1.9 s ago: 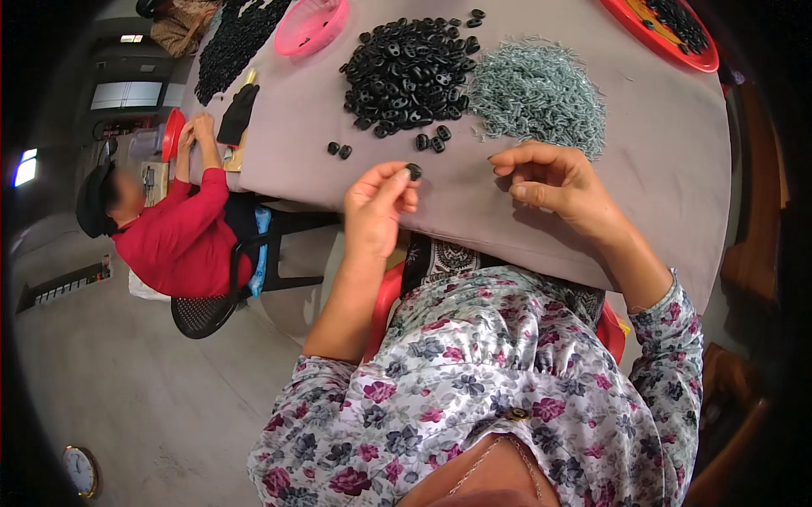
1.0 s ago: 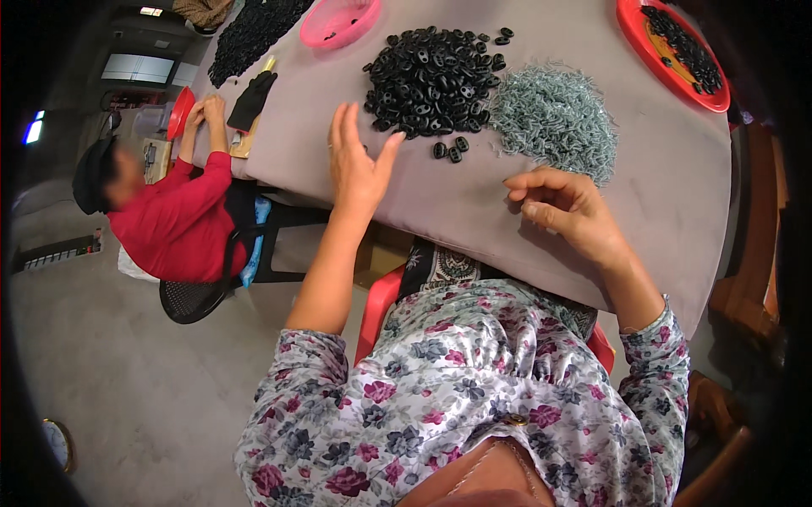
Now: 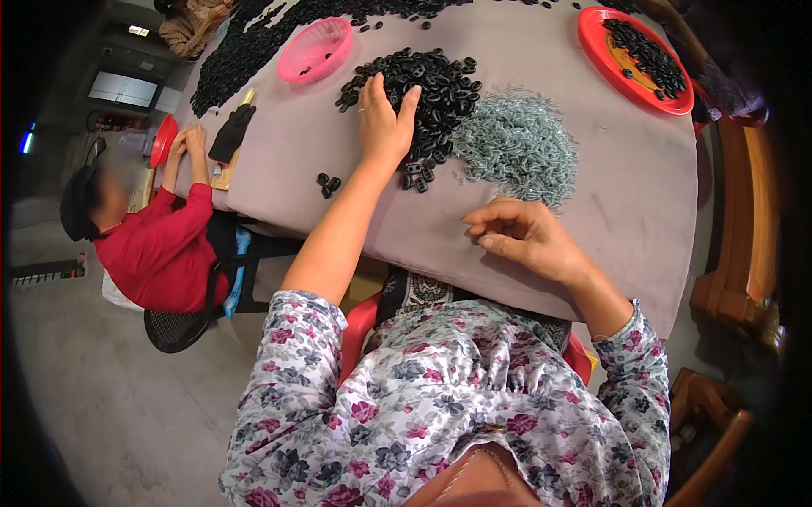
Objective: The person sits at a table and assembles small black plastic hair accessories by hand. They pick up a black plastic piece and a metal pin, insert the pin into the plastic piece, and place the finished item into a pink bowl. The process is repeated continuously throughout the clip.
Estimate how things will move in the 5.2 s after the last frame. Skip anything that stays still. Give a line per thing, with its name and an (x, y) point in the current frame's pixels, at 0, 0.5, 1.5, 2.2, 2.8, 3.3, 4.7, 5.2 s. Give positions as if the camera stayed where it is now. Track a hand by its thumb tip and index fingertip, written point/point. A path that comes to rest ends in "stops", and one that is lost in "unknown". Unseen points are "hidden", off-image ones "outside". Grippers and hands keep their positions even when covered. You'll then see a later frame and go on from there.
pink plastic bowl: (316, 51) (316, 51) (316, 51) (316, 51) (316, 51) (311, 52) (456, 3) outside
pile of black plastic pieces: (419, 108) (419, 104) (419, 93) (414, 93) (442, 93) stops
left hand: (418, 92)/(377, 74) (370, 66)/(344, 69) (441, 95)/(388, 81) (461, 111)/(403, 88) (422, 126)/(400, 100) (302, 66)/(305, 80) (425, 17)/(424, 20) outside
right hand: (485, 243)/(470, 223) (483, 245)/(469, 227) (483, 242)/(470, 226) (486, 243)/(472, 225) (494, 222)/(495, 216) (488, 230)/(486, 219) (486, 232)/(484, 221) (481, 231)/(478, 219)

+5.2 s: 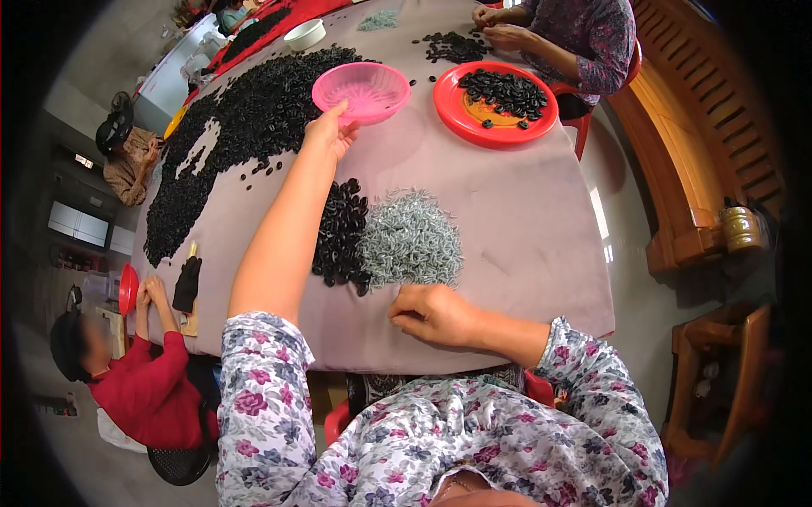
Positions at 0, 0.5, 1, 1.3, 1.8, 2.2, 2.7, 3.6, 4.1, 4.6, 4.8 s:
pink plastic bowl: (362, 93) (345, 69) (322, 76) (324, 83) (339, 101) (329, 89) (344, 105) (366, 124) (357, 131) (358, 126) (355, 119)
left hand: (346, 99)/(345, 108) (327, 75)/(332, 84) (306, 81)/(311, 89) (304, 83)/(311, 95) (313, 95)/(328, 113) (306, 89)/(321, 103) (329, 101)/(332, 113) (351, 136)/(358, 142) (340, 140)/(352, 148) (336, 129)/(348, 141) (331, 124)/(344, 133)
right hand: (401, 322)/(395, 314) (400, 324)/(399, 317) (401, 323)/(398, 317) (402, 324)/(399, 317) (401, 324)/(399, 317) (401, 325)/(399, 318) (401, 326)/(400, 318) (422, 313)/(418, 305) stops

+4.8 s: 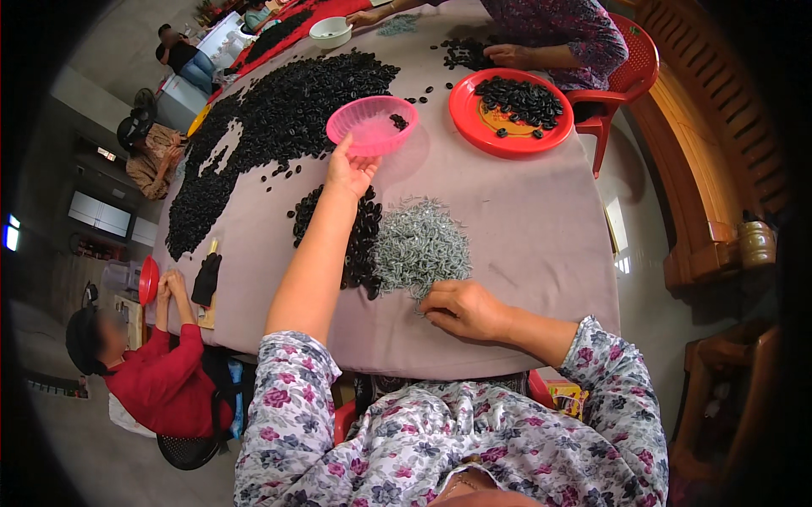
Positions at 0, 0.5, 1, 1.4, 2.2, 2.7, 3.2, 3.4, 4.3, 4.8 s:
pink plastic bowl: (372, 125) (356, 118) (298, 61) (323, 48) (251, 154) (262, 269) stops
small bunch of black plastic pieces: hidden hidden hidden hidden (289, 316) (289, 316) (291, 312) (286, 307) (267, 284) (267, 284)
left hand: (348, 130)/(361, 139) (333, 120)/(345, 127) (282, 58)/(285, 69) (333, 54)/(314, 59) (227, 175)/(244, 177) (243, 297)/(257, 297) (303, 300)/(283, 301) (305, 303)/(294, 308) (264, 249)/(259, 252) (379, 295)/(371, 288)

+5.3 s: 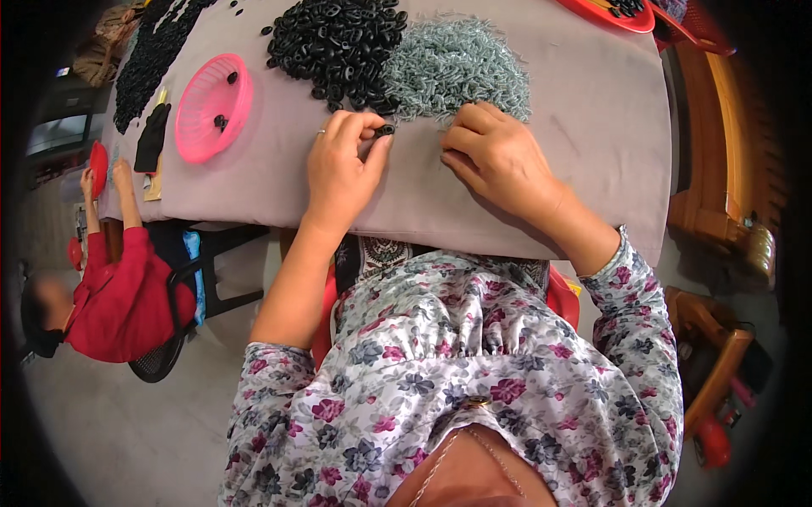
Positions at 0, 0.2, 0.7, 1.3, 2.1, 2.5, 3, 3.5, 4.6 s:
black oval plastic piece: (384, 129) (386, 132) (393, 133) (405, 150) (350, 141) stops
left hand: (386, 138)/(379, 126) (388, 140)/(381, 128) (387, 141)/(392, 123) (403, 153)/(408, 141) (353, 116)/(347, 98) (340, 104)/(336, 92) (327, 99)/(329, 90) (334, 111)/(328, 99) (331, 105)/(332, 95)

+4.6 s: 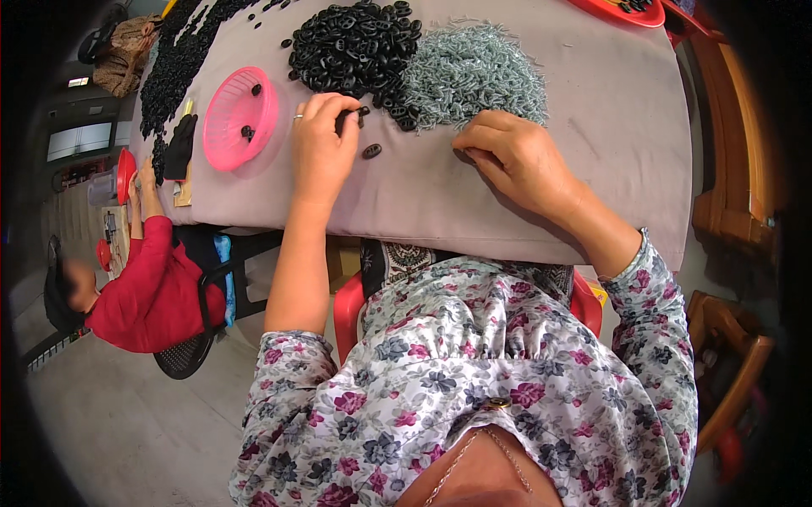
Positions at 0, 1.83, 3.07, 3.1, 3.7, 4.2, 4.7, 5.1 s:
black oval plastic piece: hidden (357, 113) (421, 154) (421, 156) (423, 155) (427, 157) (436, 162) (450, 168)
left hand: (354, 115)/(354, 105) (360, 117)/(353, 110) (420, 157)/(422, 148) (420, 158)/(422, 148) (420, 159)/(422, 158) (425, 163)/(423, 161) (434, 168)/(432, 164) (454, 173)/(449, 170)
right hand: (479, 154)/(468, 144) (478, 154)/(468, 145) (478, 143)/(474, 132) (476, 149)/(472, 138) (483, 130)/(484, 122) (484, 137)/(481, 129) (483, 164)/(486, 161) (471, 167)/(475, 161)

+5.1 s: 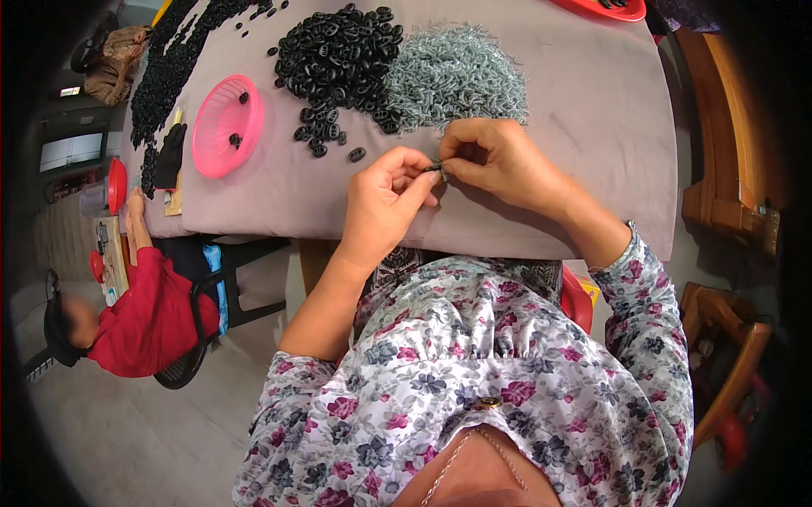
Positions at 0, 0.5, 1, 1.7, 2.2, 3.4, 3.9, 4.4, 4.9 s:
small metal pin: (443, 170) (437, 165) (439, 161) (437, 158) (437, 157) (434, 150) (427, 145) (438, 154) (437, 154)
left hand: (437, 173)/(432, 170) (431, 168)/(429, 164) (425, 160)/(424, 161) (422, 165)/(423, 166) (423, 166)/(424, 167) (429, 162)/(433, 163) stops
right hand: (453, 166)/(457, 159) (450, 167)/(445, 162) (449, 159)/(443, 157) (447, 159)/(444, 154) (448, 161)/(443, 156) (446, 153)/(440, 146) (444, 155)/(444, 158) (449, 155)/(452, 163) (444, 152)/(449, 163)

